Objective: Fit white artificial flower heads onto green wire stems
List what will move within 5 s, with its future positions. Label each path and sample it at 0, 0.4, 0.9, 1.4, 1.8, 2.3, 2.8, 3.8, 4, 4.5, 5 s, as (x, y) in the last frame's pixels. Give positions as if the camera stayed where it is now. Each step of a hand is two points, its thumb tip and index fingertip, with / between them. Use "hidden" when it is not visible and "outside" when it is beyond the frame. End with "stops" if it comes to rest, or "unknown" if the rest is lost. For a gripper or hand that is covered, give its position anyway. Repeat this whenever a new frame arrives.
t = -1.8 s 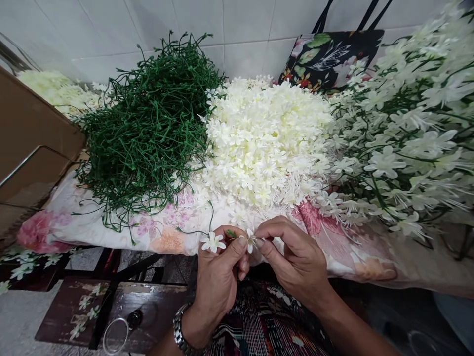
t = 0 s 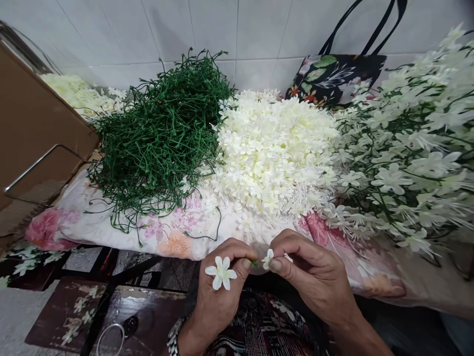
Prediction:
green wire stem with white flower: (237, 268) (236, 271) (240, 275) (242, 266) (233, 263) (240, 266) (241, 263) (246, 256) (242, 253) (239, 255) (242, 260)
white flower head: (268, 259) (266, 266) (260, 262) (255, 255) (257, 260) (262, 260) (262, 260) (260, 252) (260, 252) (260, 262) (261, 272)
left hand: (252, 257)/(261, 266) (253, 260)/(262, 269) (252, 260)/(263, 272) (249, 256)/(257, 269) (247, 252)/(255, 268) (253, 253)/(260, 269) (253, 256)/(262, 269) (253, 251)/(255, 267) (253, 252)/(255, 263) (262, 261)/(251, 268) (257, 272)/(253, 275)
right hand: (269, 259)/(273, 264) (268, 265)/(268, 272) (268, 265)/(259, 266) (261, 255)/(255, 262) (262, 272)/(262, 249) (274, 261)/(263, 260) (272, 262)/(264, 263) (267, 252)/(263, 257) (271, 255)/(267, 255) (271, 263)/(264, 261) (271, 268)/(266, 278)

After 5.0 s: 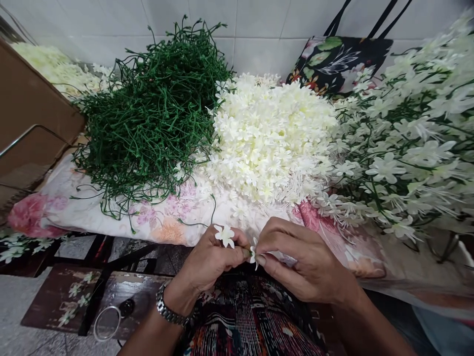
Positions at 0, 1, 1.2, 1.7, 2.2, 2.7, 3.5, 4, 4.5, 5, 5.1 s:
green wire stem with white flower: (236, 245) (335, 159) hidden hidden hidden hidden hidden hidden hidden hidden hidden
white flower head: (253, 256) (384, 187) hidden hidden hidden hidden hidden hidden hidden hidden hidden
white flower head: hidden hidden hidden hidden hidden hidden (233, 223) (237, 229) (239, 236) stops
left hand: (250, 256)/(245, 259) (255, 246)/(253, 204) (258, 241)/(260, 220) (224, 233)/(226, 231) (193, 212)/(198, 216) (211, 203)/(214, 213) (238, 218)/(231, 221) (240, 227)/(235, 226) (232, 234)/(250, 239) (237, 235)/(243, 242) (236, 235)/(245, 241)
right hand: (264, 252)/(258, 262) (394, 186)/(399, 196) outside unknown

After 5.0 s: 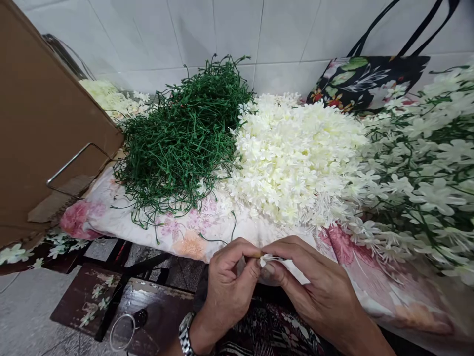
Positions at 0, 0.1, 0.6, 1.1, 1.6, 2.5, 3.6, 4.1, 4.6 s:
forked green wire stem: (230, 238) (230, 238) (232, 233) (216, 244) (231, 274) (230, 250) (259, 267) (258, 265) (254, 266)
white flower head: (264, 260) (263, 260) (266, 250) (265, 254) (265, 272) (264, 288) (268, 270) (265, 264) (265, 266)
left hand: (261, 257)/(268, 266) (260, 257)/(270, 265) (222, 240)/(227, 244) (211, 248)/(218, 260) (231, 279)/(237, 290) (237, 246)/(240, 246) (260, 266)/(275, 279) (260, 261)/(269, 284) (258, 261)/(268, 277)
right hand: (272, 261)/(262, 258) (273, 260)/(265, 263) (276, 252)/(272, 256) (270, 254)/(269, 260) (265, 262)/(265, 268) (271, 280)/(265, 291) (276, 268)/(271, 270) (270, 261)/(266, 266) (273, 274)/(270, 255)

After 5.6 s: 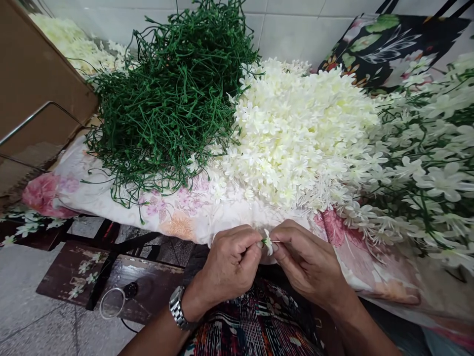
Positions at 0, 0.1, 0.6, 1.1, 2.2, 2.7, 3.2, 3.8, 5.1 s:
forked green wire stem: (261, 242) (262, 243) (263, 242) (250, 250) (252, 250) (253, 245) (252, 246) (246, 239) (199, 208)
white flower head: (267, 241) (268, 243) (267, 241) (259, 251) (260, 252) (261, 245) (258, 246) (253, 237) (194, 209)
left hand: (255, 242)/(255, 263) (255, 243)/(253, 263) (257, 243)/(255, 262) (257, 245)/(255, 265) (248, 251)/(263, 257) (248, 247)/(257, 262) (246, 245)/(244, 269) (240, 236)/(247, 248) (207, 204)/(214, 200)
right hand: (274, 242)/(269, 246) (274, 243)/(270, 247) (274, 243)/(270, 247) (275, 255)/(267, 258) (273, 254)/(269, 260) (271, 245)/(266, 255) (268, 246)/(262, 255) (270, 246)/(265, 241) (322, 225)/(313, 233)

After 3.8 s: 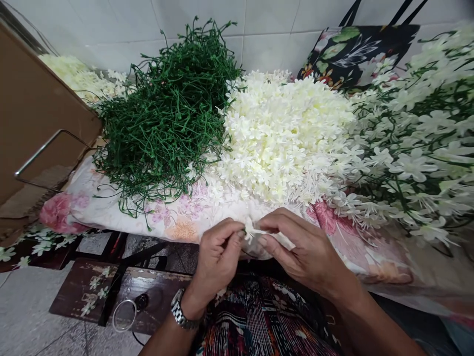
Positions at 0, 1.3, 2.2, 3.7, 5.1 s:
forked green wire stem: (244, 234) (200, 211) (217, 218) (232, 239) (246, 239)
white flower head: (250, 231) (196, 212) (198, 223) (214, 246) (236, 245)
white flower head: hidden hidden (232, 226) (252, 242) (253, 236)
left hand: (239, 232)/(246, 242) (207, 206)/(213, 202) (239, 227)/(225, 222) (242, 238)/(251, 236) (243, 241)/(234, 256)
right hand: (264, 237)/(260, 233) (312, 216)/(307, 224) (271, 239)/(260, 247) (258, 238)/(250, 239) (260, 231)/(253, 240)

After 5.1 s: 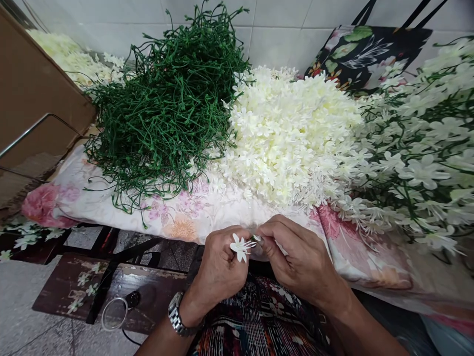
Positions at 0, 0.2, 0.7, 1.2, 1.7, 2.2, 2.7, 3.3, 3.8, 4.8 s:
forked green wire stem: (250, 241) (249, 242) (244, 243) (245, 245) (247, 243) (248, 241) (249, 240) (244, 241) (246, 243) (238, 245)
white flower head: (239, 247) (241, 247) (241, 245) (234, 251) (238, 246) (241, 244) (246, 242) (231, 246) (238, 252) (222, 250)
left hand: (246, 243)/(237, 260) (245, 242)/(238, 258) (244, 244)/(238, 257) (251, 243)/(242, 267) (249, 242)/(246, 262) (246, 244)/(238, 258) (244, 245)/(240, 257) (247, 238)/(254, 251) (243, 236)/(252, 251) (249, 236)/(256, 245)
right hand: (265, 234)/(257, 243) (263, 234)/(257, 242) (260, 233)/(252, 242) (271, 243)/(262, 230) (265, 236)/(257, 244) (264, 235)/(257, 244) (262, 236)/(255, 243) (267, 238)/(258, 242) (261, 234)/(254, 239) (266, 242)/(258, 247)

